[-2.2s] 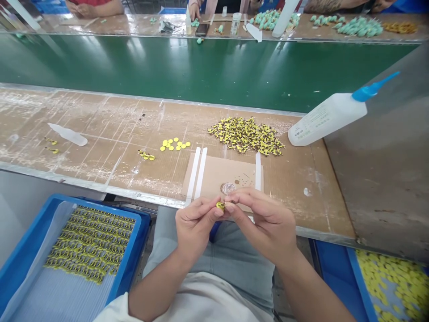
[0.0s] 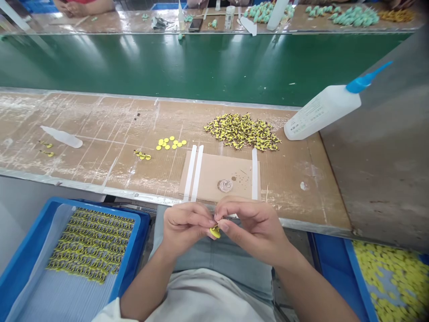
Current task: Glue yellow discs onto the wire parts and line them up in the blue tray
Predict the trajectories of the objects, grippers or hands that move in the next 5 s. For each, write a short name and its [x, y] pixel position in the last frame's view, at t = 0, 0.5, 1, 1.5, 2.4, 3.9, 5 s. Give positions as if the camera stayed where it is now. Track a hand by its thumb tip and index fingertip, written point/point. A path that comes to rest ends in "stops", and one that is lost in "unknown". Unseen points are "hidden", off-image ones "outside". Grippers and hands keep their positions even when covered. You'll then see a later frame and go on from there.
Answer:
yellow disc with wire part attached: [215, 231] [192, 208] [152, 163] [153, 163] [152, 162] [104, 288] hidden
yellow disc with wire part attached: [147, 157] [147, 157] [147, 157] [147, 157] [147, 157] [155, 164] [97, 223]
left hand: [215, 233]/[214, 227] [194, 214]/[190, 203] outside unknown
right hand: [220, 224]/[216, 227] [195, 198]/[197, 202] [154, 164]/[155, 164] [153, 165]/[154, 162] [151, 165]/[155, 162] [155, 169]/[157, 162] [84, 231]/[102, 220]

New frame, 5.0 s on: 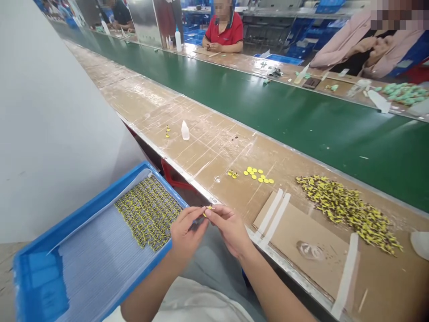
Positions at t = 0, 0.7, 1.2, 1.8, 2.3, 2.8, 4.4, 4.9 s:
yellow disc with wire part attached: [208, 211] [139, 256] [144, 253] hidden hidden hidden hidden hidden
yellow disc with wire part attached: [235, 176] [231, 174] [225, 184] [147, 245] [146, 257] [142, 255] hidden hidden
yellow disc with wire part attached: [230, 174] [230, 174] [224, 180] [149, 240] [162, 234] [159, 235] [140, 263] hidden
left hand: [205, 218]/[208, 209] [142, 252]/[140, 255] [145, 248]/[143, 250] [149, 249]/[152, 238] [148, 254]/[145, 258] [145, 252]/[141, 256] [147, 256]/[141, 261] [208, 191]/[209, 186]
right hand: [206, 213]/[207, 210] [232, 176]/[235, 176] [226, 180]/[230, 179] [146, 242]/[152, 244] [158, 233]/[165, 231] [155, 235]/[161, 234] unknown

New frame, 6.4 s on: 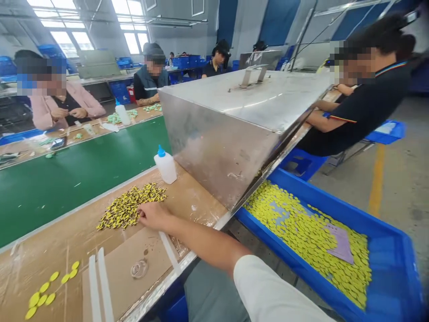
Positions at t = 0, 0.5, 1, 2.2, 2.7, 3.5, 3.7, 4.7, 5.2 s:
yellow disc: hidden hidden hidden [98, 297] [96, 301] [95, 304] [96, 303] [98, 302] [98, 311]
yellow and dark wire part: hidden hidden [141, 211] [130, 266] [126, 274] [126, 274] [126, 274] stops
right hand: [133, 219]/[138, 212] [136, 221]/[137, 211] [143, 215]/[138, 213] [135, 265]/[130, 263] [134, 269]/[126, 272] [136, 269]/[124, 274] [135, 269]/[125, 274] [135, 267]/[127, 271] [130, 269]/[132, 259]

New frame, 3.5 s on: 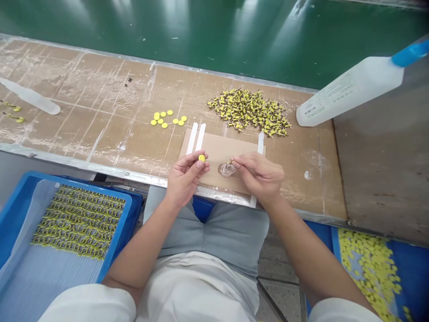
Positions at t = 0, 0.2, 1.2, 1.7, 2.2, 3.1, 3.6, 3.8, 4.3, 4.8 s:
yellow disc: [202, 158] [202, 158] [203, 159] [207, 166] [218, 181] [218, 186] [218, 185] stops
yellow and dark wire part: [230, 162] [231, 162] [232, 162] [242, 163] [229, 182] [226, 187] [226, 185] [225, 185] [224, 183] [223, 182]
left hand: [204, 162]/[202, 152] [204, 162]/[203, 152] [204, 162]/[202, 152] [209, 169]/[207, 159] [221, 187]/[219, 173] stops
right hand: [237, 165]/[234, 161] [237, 165]/[234, 161] [238, 164]/[235, 161] [247, 164]/[252, 156] [235, 184]/[249, 175] [231, 191]/[244, 185] [231, 190]/[243, 184] [230, 189]/[241, 183] [230, 187]/[240, 181] [230, 186]/[239, 178]

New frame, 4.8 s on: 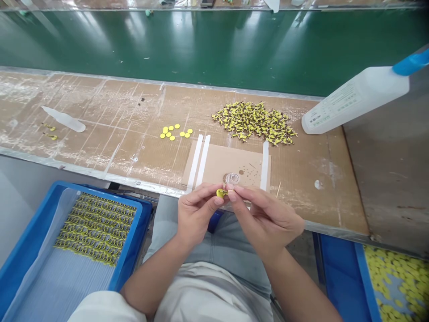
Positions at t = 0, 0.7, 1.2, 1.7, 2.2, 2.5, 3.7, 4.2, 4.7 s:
yellow disc: [220, 192] [220, 194] [219, 197] [223, 200] [225, 199] [225, 198] [226, 199] [223, 199] [222, 199]
left hand: [223, 199]/[221, 186] [223, 202]/[218, 187] [223, 203]/[218, 188] [226, 206]/[222, 190] [228, 206]/[226, 190] [228, 206]/[226, 190] [228, 207]/[227, 190] [226, 206]/[225, 190] [223, 206]/[221, 190]
right hand: [232, 196]/[238, 189] [229, 197]/[236, 190] [229, 198]/[234, 192] [233, 200]/[236, 198] [235, 201]/[238, 198] [233, 201]/[238, 197] [234, 201]/[239, 196] [233, 203]/[238, 200] [231, 202]/[236, 197]

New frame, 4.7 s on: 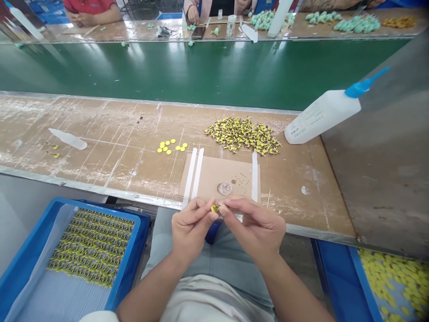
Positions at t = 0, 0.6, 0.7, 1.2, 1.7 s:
yellow disc: [214, 208] [215, 207] [215, 207] [212, 207] [203, 207]
yellow and dark wire part: [217, 207] [219, 206] [219, 206] [215, 206] [206, 206]
left hand: [216, 215]/[213, 200] [217, 213]/[216, 198] [218, 215]/[217, 198] [215, 215]/[213, 200] [207, 214]/[204, 200]
right hand: [222, 210]/[225, 205] [224, 207]/[226, 200] [224, 206]/[226, 199] [220, 207]/[223, 201] [212, 205]/[214, 196]

